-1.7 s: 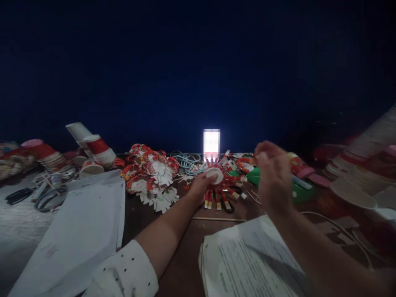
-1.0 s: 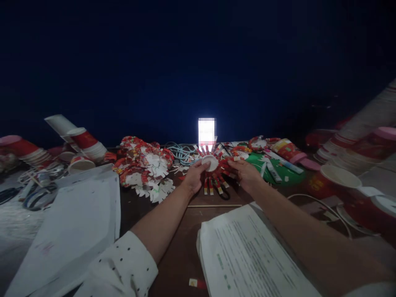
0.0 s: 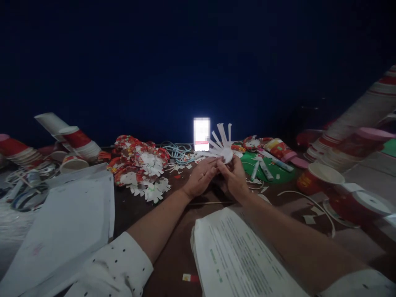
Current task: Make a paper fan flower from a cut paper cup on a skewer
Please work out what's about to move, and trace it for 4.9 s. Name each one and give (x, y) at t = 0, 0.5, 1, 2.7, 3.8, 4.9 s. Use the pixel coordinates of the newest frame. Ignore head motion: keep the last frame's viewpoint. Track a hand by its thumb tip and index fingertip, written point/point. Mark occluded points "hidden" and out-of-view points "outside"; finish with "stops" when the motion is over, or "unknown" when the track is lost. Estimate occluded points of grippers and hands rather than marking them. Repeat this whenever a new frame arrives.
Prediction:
red and white paper cup cut into radial strips: (225, 154) (229, 155) (205, 157) (205, 162) (208, 159) hidden
wooden skewer: (212, 203) (212, 203) (212, 203) (217, 179) (214, 180) (213, 183)
left hand: (220, 168)/(222, 164) (202, 155)/(202, 159) (205, 161)/(202, 164) (189, 167)/(192, 181) (199, 167)/(198, 169) unknown
right hand: (218, 162)/(222, 155) (225, 155)/(226, 156) (210, 171)/(213, 173) (212, 171)/(207, 175) (210, 177)/(205, 174) (210, 180)/(204, 172)

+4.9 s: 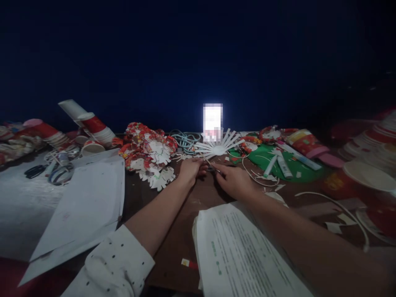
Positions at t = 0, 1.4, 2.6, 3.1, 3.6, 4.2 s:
wooden skewer: (220, 175) (217, 174) (219, 175) (226, 183) (226, 185) (224, 188)
right hand: (217, 172)/(211, 163) (216, 173)/(211, 163) (217, 172)/(211, 163) (216, 161)/(210, 162) (215, 163)/(209, 161) (213, 165)/(209, 162)

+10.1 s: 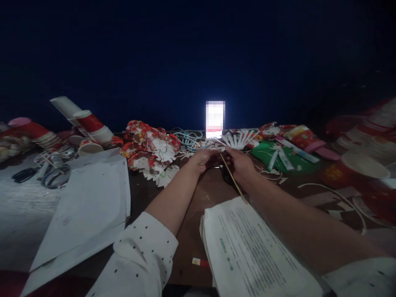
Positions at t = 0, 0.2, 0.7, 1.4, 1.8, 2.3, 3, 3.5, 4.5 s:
wooden skewer: (233, 177) (233, 178) (233, 178) (231, 179) (227, 180) (228, 183) (227, 182) (226, 182) (229, 180)
right hand: (223, 145)/(228, 152) (223, 146)/(228, 152) (222, 147)/(227, 152) (220, 149)/(223, 151) (221, 150)/(223, 152) (221, 149)/(223, 151) (223, 150)/(224, 150) (222, 150)/(224, 149) (221, 154)/(223, 151)

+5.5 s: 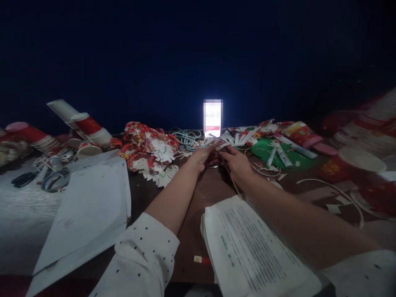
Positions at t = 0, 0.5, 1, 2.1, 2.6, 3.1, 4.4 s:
left hand: (219, 142)/(218, 148) (221, 148)/(217, 149) (219, 147)/(217, 148) (218, 149)/(216, 150) (218, 149)/(215, 151) (218, 150)/(216, 151) (221, 151)/(218, 152)

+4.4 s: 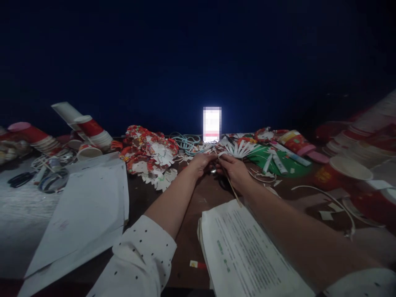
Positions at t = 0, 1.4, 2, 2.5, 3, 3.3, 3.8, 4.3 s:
right hand: (216, 160)/(216, 155) (217, 159)/(216, 160) (218, 161)/(215, 160) (218, 161)/(215, 161) (220, 155)/(217, 158) stops

